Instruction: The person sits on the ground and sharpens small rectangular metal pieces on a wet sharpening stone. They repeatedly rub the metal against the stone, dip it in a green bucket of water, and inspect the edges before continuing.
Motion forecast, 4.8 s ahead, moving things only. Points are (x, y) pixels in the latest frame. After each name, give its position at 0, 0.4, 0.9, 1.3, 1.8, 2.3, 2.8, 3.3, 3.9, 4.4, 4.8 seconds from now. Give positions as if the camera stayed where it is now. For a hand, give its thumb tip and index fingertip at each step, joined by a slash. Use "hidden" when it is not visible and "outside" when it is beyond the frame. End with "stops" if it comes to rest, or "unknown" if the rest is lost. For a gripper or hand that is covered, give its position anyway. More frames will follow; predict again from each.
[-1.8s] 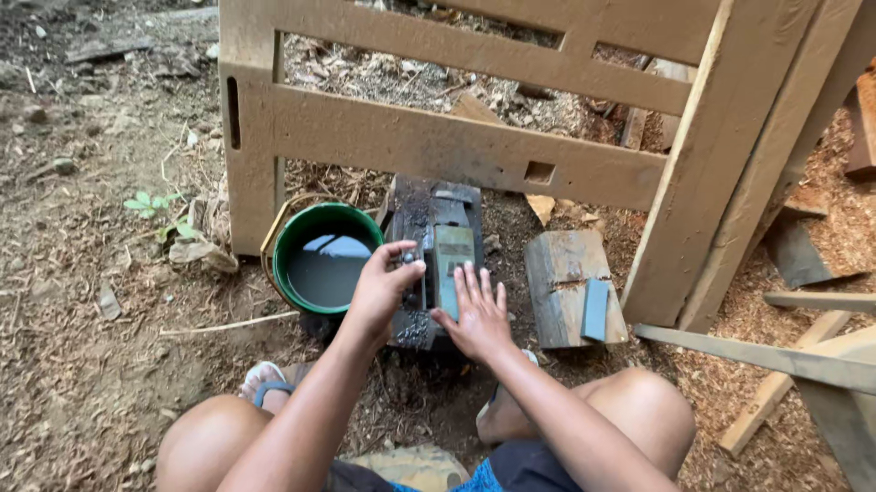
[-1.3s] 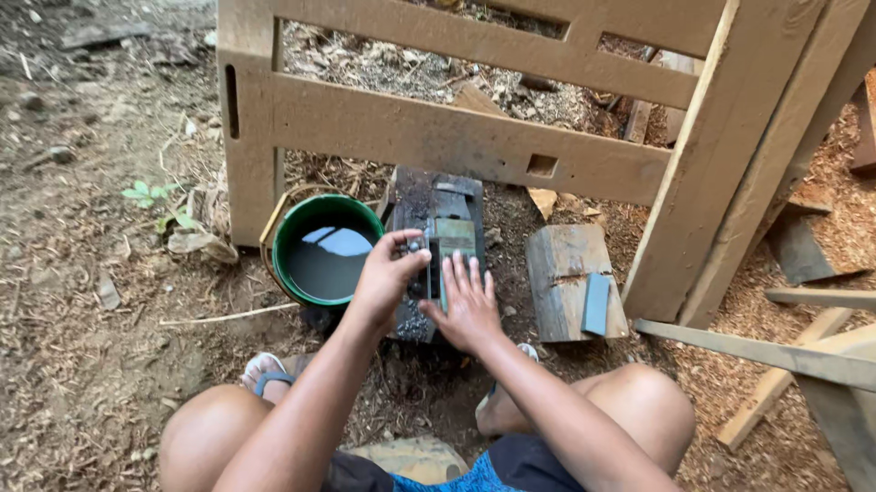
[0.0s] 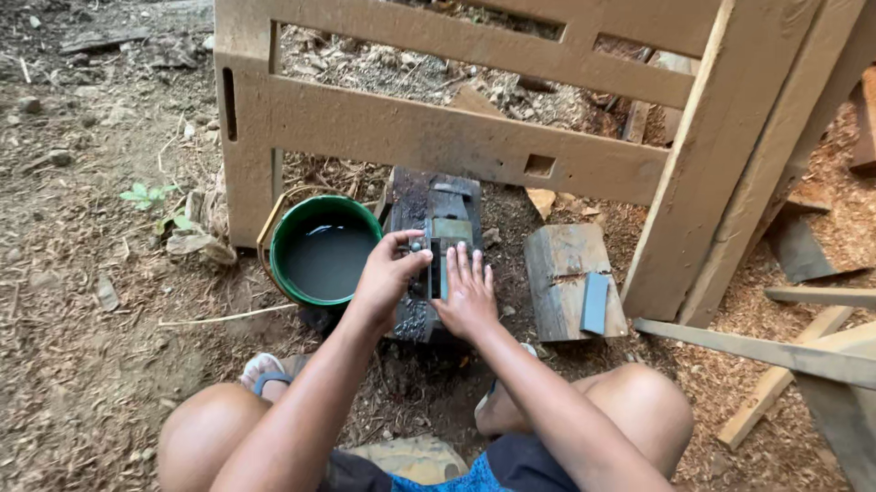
black blade holder with screws: (418, 261) (410, 281) (406, 265) (418, 266) (455, 286) (453, 282) (453, 277) (452, 277) (456, 274) (462, 284) (459, 284)
slotted metal planer blade: hidden (449, 268) (459, 268) (494, 261) (486, 293) (488, 279) (483, 278) (483, 276) (491, 278) (512, 272) (499, 281)
slotted metal planer blade: (428, 272) (423, 289) (413, 272) hidden hidden hidden hidden hidden hidden hidden hidden
left hand: (427, 264)/(422, 242) (423, 265)/(417, 244) (408, 252)/(405, 232) (447, 278)/(429, 251) (482, 299)/(468, 274) (484, 292)/(467, 268) (480, 287)/(463, 265) (480, 287)/(465, 265) (484, 287)/(468, 264) (486, 291)/(475, 277) (487, 294)/(474, 273)
right hand: (424, 311)/(447, 258) (427, 308)/(453, 261) (453, 272)/(475, 258) (506, 257)/(508, 260) (491, 280)/(481, 277) (495, 275)/(493, 276) (506, 273)/(488, 268) (505, 275)/(483, 269) (508, 274)/(484, 261) (513, 270)/(509, 255) (510, 270)/(507, 270)

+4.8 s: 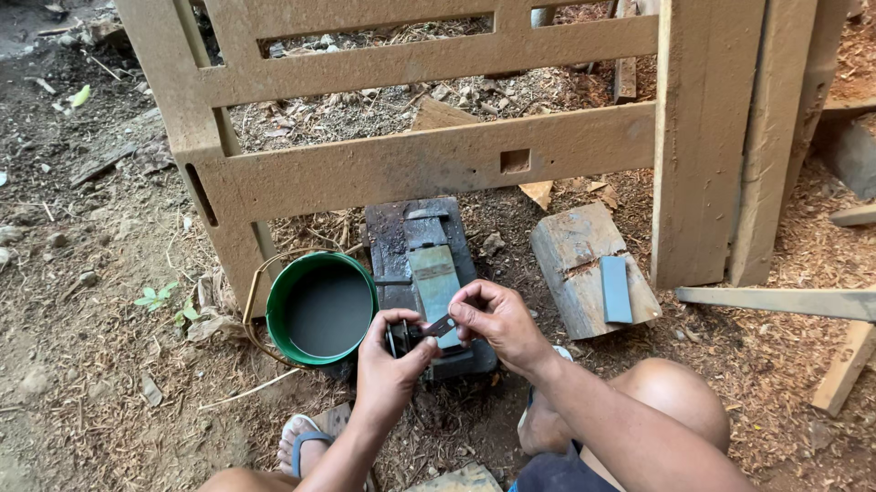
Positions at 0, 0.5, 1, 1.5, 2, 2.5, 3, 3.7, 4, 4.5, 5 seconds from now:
black blade holder with screws: (401, 338) (397, 340) (395, 340) (376, 334) (419, 341) (417, 338) (413, 340) (419, 348) (400, 336) (384, 323) (371, 329)
slotted metal planer blade: (441, 325) (450, 331) (449, 332) (471, 256) (432, 252) stops
slotted metal planer blade: hidden hidden hidden hidden hidden (424, 334) (424, 340) (425, 348) (428, 330) (443, 294) (438, 289)
left hand: (433, 342)/(417, 320) (425, 343)/(411, 318) (425, 344)/(409, 319) (399, 324)/(383, 311) (445, 342)/(432, 327) (402, 320)/(411, 301) (415, 325)/(412, 309) (417, 339)/(421, 318) (397, 331)/(390, 310) (378, 316)/(370, 295) (367, 321)/(360, 300)
right hand: (453, 310)/(452, 309) (455, 329)/(444, 317) (458, 327)/(447, 317) (482, 259)/(473, 257) (443, 247)/(442, 243) (428, 271)/(428, 242) (427, 373)/(386, 310) (433, 377)/(406, 316) (426, 359)/(419, 301) (430, 298)/(470, 261) (422, 325)/(435, 288)

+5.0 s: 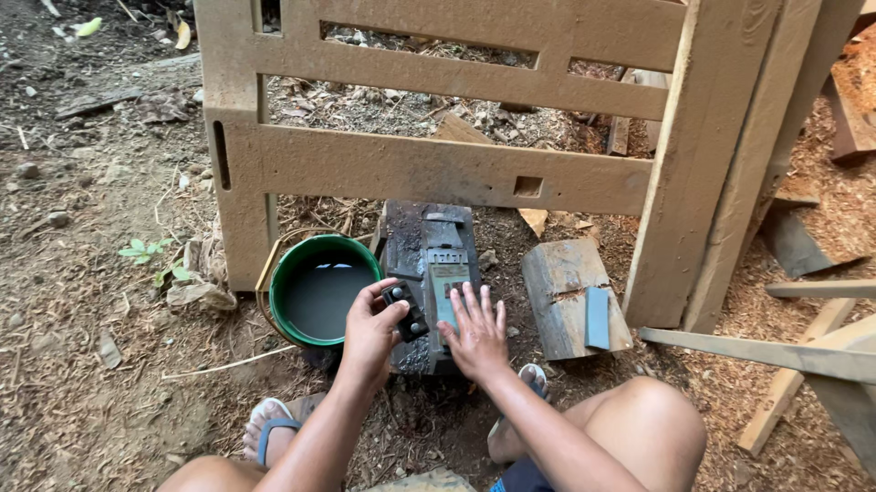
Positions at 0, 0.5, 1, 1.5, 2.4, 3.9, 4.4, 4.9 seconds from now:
black blade holder with screws: (405, 312) (411, 313) (417, 312) (419, 313) (417, 316) (420, 311) stops
left hand: (405, 303)/(397, 283) (410, 305)/(402, 282) (416, 305)/(410, 281) (419, 308)/(412, 283) (419, 309)/(413, 283) (419, 306)/(413, 280) (421, 308)/(415, 282) (424, 308)/(419, 284)
right hand: (437, 319)/(451, 287) (429, 322)/(455, 286) (427, 339)/(440, 288) (434, 338)/(445, 288) (435, 326)/(457, 282) (430, 340)/(441, 292) (440, 337)/(453, 285) (432, 344)/(444, 293)

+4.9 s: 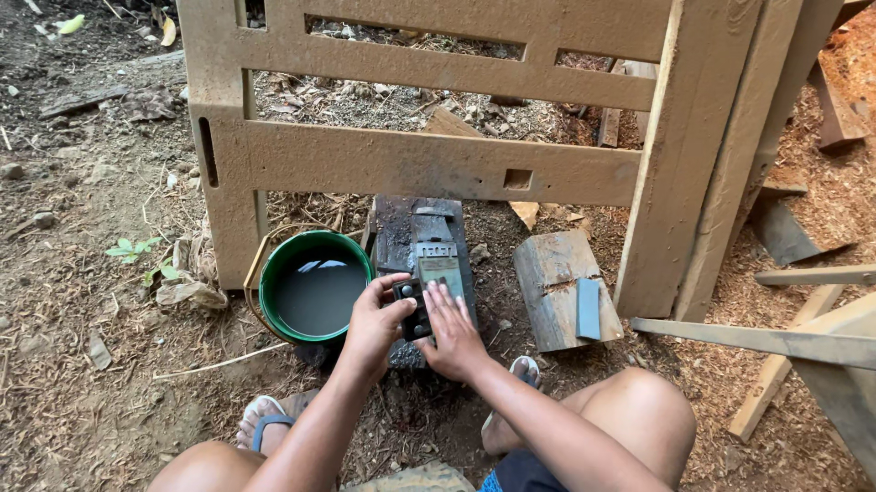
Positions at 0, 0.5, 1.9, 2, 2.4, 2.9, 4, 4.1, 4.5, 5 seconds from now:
right hand: (420, 339)/(432, 288) (432, 322)/(433, 278) (432, 311)/(444, 272) (431, 315)/(446, 275) (427, 313)/(447, 269) (427, 319)/(440, 274) (429, 319)/(429, 269) (425, 332)/(435, 273) (426, 333)/(426, 271) (422, 299)/(434, 277)

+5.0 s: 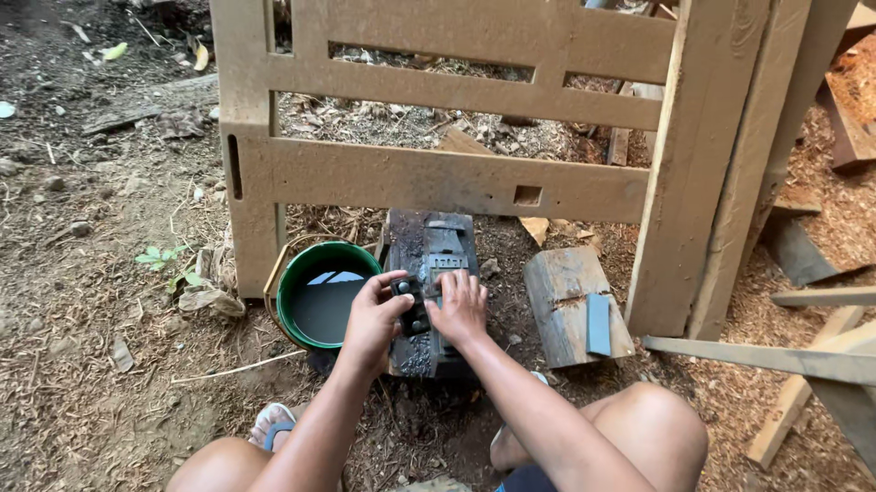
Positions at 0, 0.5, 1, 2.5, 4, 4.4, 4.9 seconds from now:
black blade holder with screws: (411, 305) (390, 317) (435, 315) (375, 287) (382, 295) (386, 304) (395, 301)
slotted metal planer blade: (448, 261) (448, 261) (448, 261) (443, 287) hidden hidden hidden
slotted metal planer blade: (441, 290) (452, 306) (464, 325) (400, 278) (408, 291) (412, 300) (423, 299)
left hand: (409, 298)/(404, 273) (412, 305)/(396, 292) (463, 323)/(443, 305) (401, 280)/(380, 270) (408, 298)/(390, 287) (410, 297)/(391, 285) (419, 294)/(401, 283)
right hand: (429, 300)/(441, 279) (457, 289)/(457, 298) (482, 305)/(465, 322) (442, 295)/(447, 289) (430, 332)/(427, 293) (437, 314)/(447, 281) (437, 331)/(440, 283)

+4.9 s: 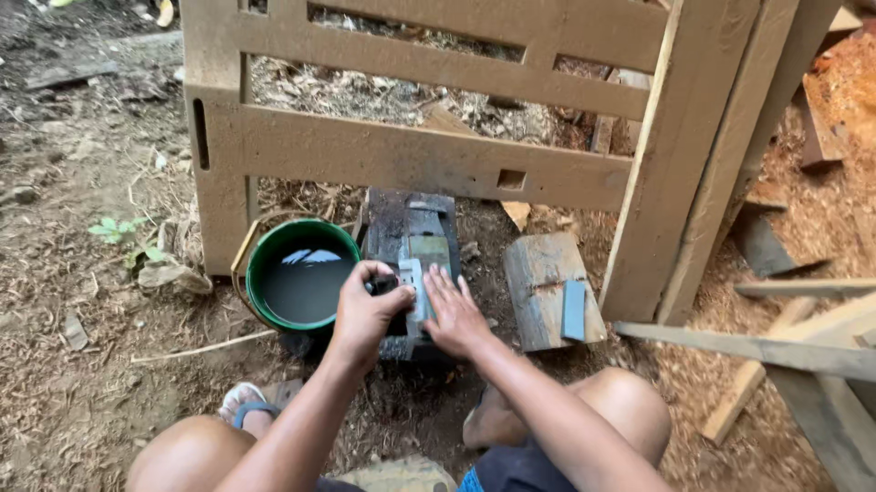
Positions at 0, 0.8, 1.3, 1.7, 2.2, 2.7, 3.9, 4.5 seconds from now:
black blade holder with screws: (385, 290) (378, 286) (379, 288) (373, 286) (374, 283) (382, 277) (381, 285) (393, 316)
slotted metal planer blade: hidden hidden hidden (434, 266) hidden hidden (445, 281) (481, 321)
slotted metal planer blade: (413, 288) (404, 283) (407, 286) (397, 283) (400, 280) (410, 278) (404, 283) (424, 316)
left hand: (409, 283)/(391, 271) (403, 286)/(384, 273) (405, 281)/(387, 269) (396, 283)/(379, 272) (394, 284)/(377, 272) (404, 280)/(387, 267) (405, 285)/(386, 275) (414, 317)/(398, 298)
right hand: (423, 319)/(428, 271) (424, 300)/(437, 262) (420, 308)/(436, 263) (413, 310)/(435, 265) (408, 314)/(432, 268) (409, 317)/(427, 266) (446, 293)/(451, 276) (488, 319)/(487, 314)

